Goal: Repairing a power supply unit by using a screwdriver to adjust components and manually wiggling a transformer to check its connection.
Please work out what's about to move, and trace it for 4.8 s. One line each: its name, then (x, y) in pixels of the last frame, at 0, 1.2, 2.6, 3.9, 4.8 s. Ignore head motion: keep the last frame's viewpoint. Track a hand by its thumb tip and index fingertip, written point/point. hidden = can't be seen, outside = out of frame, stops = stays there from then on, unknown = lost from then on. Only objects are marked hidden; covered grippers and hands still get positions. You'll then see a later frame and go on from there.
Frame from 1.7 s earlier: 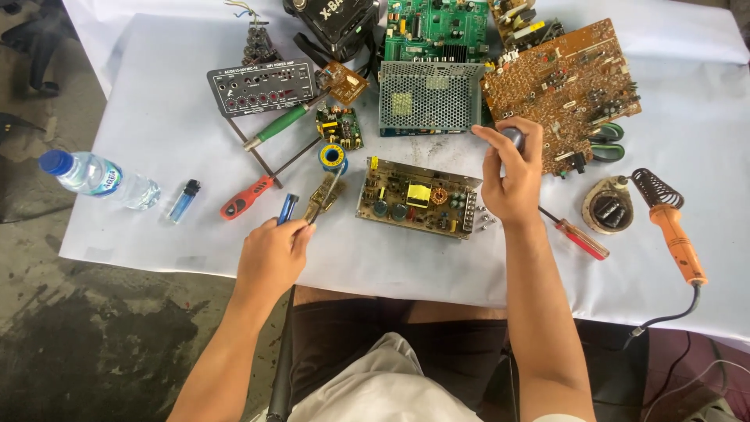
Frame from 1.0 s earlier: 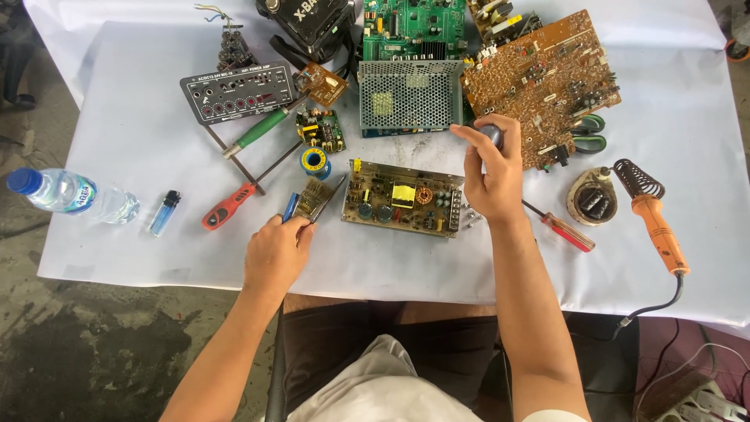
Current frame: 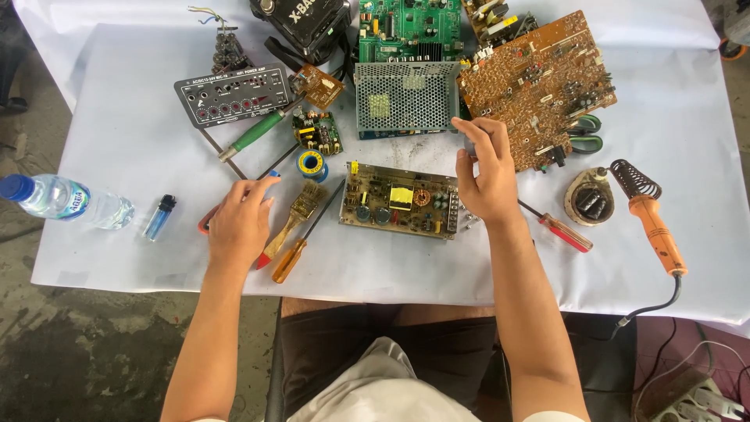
orange-handled screwdriver: (302, 240) (306, 237) (352, 117) (319, 140) (316, 131)
gray-handled screwdriver: (476, 156) (449, 159) (433, 167) (397, 163) (390, 163)
blue and silver pen-shaped tool: (268, 179) (256, 224) stops
left hand: (266, 203)/(275, 184) (315, 260)/(303, 240) (350, 97)/(355, 91) (305, 127)/(305, 96) (324, 130)/(327, 102)
right hand: (468, 149)/(454, 120) (438, 163)/(424, 140) (420, 171)/(416, 146) (380, 172)/(391, 147) (375, 172)/(383, 146)

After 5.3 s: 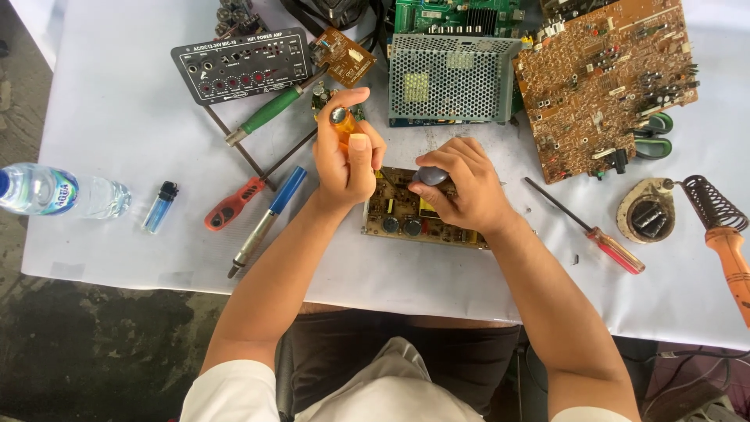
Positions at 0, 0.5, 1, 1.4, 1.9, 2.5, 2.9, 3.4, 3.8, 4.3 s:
orange-handled screwdriver: (348, 131) (350, 134) (342, 148) (366, 166) (368, 169) (371, 171) (370, 174) (366, 176) (366, 168) (363, 164)
left hand: (362, 136)/(366, 96) (363, 143)/(369, 103) (362, 150)/(352, 111) (382, 167)/(384, 131) (382, 169)/(384, 134) (389, 170)/(393, 132) (386, 171)/(389, 134) (383, 179)/(383, 142) (382, 171)/(379, 127) (377, 168)/(375, 129)
right hand: (412, 184)/(418, 160) (406, 183)/(408, 159) (414, 184)/(429, 167) (415, 181)/(428, 171) (408, 185)/(415, 177) (418, 177)/(428, 167) (426, 176)/(437, 164) stops

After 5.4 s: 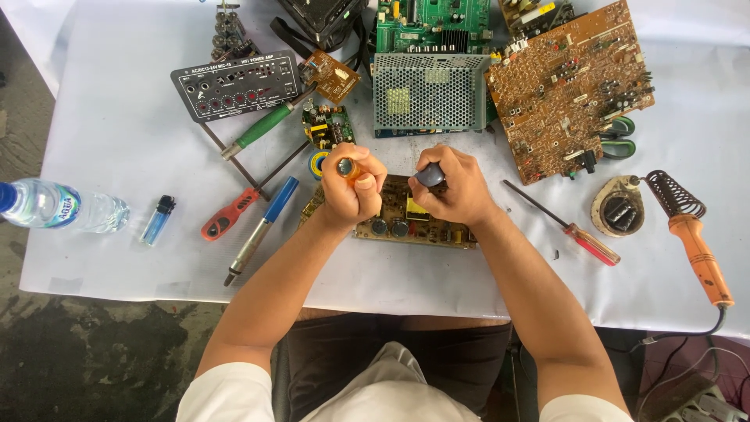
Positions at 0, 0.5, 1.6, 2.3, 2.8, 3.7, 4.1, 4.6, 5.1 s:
orange-handled screwdriver: (355, 175) (357, 180) (361, 179) (345, 171) (353, 172) (342, 160) (357, 168) (362, 164) (363, 164)
gray-handled screwdriver: (429, 176) (428, 176) (426, 177) (424, 176) (423, 176) (417, 172) (414, 175) (407, 183) (408, 186)
left hand: (364, 177)/(366, 152) (370, 180)/(369, 155) (372, 181)/(376, 160) (353, 174)/(358, 147) (364, 176)/(368, 153) (362, 160)/(343, 126) (373, 167)/(367, 132) (377, 165)/(373, 131) (378, 166)/(377, 131)
right hand: (414, 178)/(421, 168) (413, 178)/(420, 168) (413, 178)/(419, 168) (412, 176)/(417, 168) (410, 175)/(416, 168) (399, 179)/(405, 158) (399, 180)/(403, 162) (393, 189)/(397, 172) (401, 183)/(391, 176)

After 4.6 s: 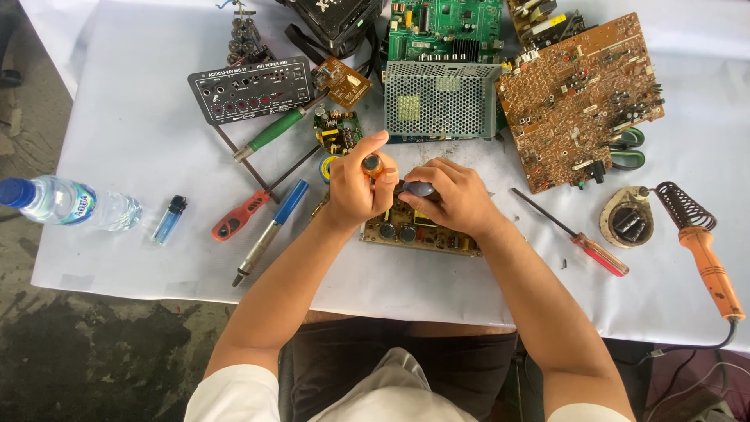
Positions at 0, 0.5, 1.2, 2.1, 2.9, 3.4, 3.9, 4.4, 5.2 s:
orange-handled screwdriver: (374, 169) (375, 169) (362, 176) (361, 172) (371, 182) (358, 170) (369, 180) (377, 182) (375, 180)
gray-handled screwdriver: (417, 189) (418, 191) (432, 182) (431, 184) (432, 184) (432, 184) (431, 185) stops
left hand: (389, 171)/(386, 137) (390, 171)/(390, 137) (378, 177)/(374, 147) (378, 174)/(373, 146) (383, 186)/(379, 166) (377, 172)/(372, 151) (383, 184)/(385, 166) (395, 183)/(395, 171) (391, 181)/(396, 172)
right hand: (403, 194)/(407, 177) (411, 188)/(401, 182) (421, 183)/(420, 173) (421, 184)/(419, 173) (420, 183)/(422, 174) (420, 184)/(420, 175) (421, 185)/(420, 175) (414, 187)/(414, 180) (415, 188)/(413, 180)

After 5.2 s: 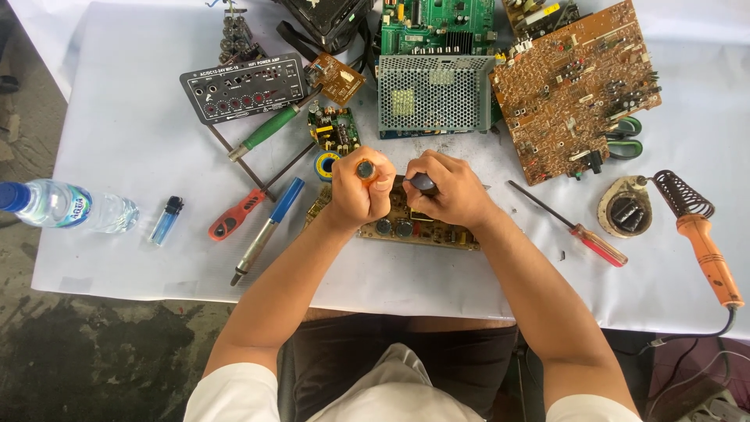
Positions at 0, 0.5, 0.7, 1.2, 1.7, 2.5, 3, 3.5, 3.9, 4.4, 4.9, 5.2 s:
orange-handled screwdriver: (369, 176) (368, 175) (363, 178) (363, 179) (363, 177) (364, 179) (364, 180) (367, 182) (349, 171) (364, 171) (374, 168) (371, 165)
left hand: (385, 176)/(390, 168) (384, 178)/(390, 164) (380, 177)/(380, 158) (379, 181)/(377, 159) (377, 179)/(377, 159) (379, 182)/(378, 159) (382, 181)/(378, 160) (385, 183)/(381, 163) (364, 173)/(362, 148) (382, 167)/(377, 141) (392, 162)/(385, 134) (393, 158)/(382, 133)

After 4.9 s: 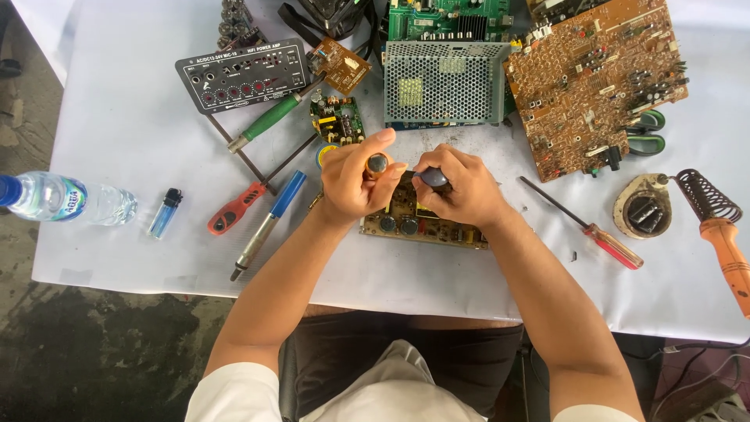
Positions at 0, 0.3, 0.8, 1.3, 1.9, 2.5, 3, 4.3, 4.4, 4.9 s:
orange-handled screwdriver: (377, 166) (375, 163) (366, 155) (373, 151) (366, 142) (373, 150) (381, 147) (376, 139) (376, 142) (371, 132)
gray-handled screwdriver: (431, 177) (432, 177) (432, 179) (433, 175) (456, 158) (479, 161) (453, 168) stops
left hand: (397, 160)/(390, 130) (398, 155)/(387, 128) (377, 152)/(374, 115) (380, 164)/(380, 130) (362, 154)/(369, 130) (366, 157)/(368, 140) (385, 158)/(384, 139) (379, 142)/(376, 126) (385, 145)/(380, 129) (378, 145)/(381, 131)
right hand: (419, 178)/(419, 168) (417, 178)/(419, 167) (419, 178)/(420, 168) (420, 179)/(422, 161) (438, 163)/(461, 139) (457, 157)/(464, 154) (436, 169)/(442, 166) (439, 166)/(427, 158) (430, 171)/(424, 157) (448, 172)/(426, 164)

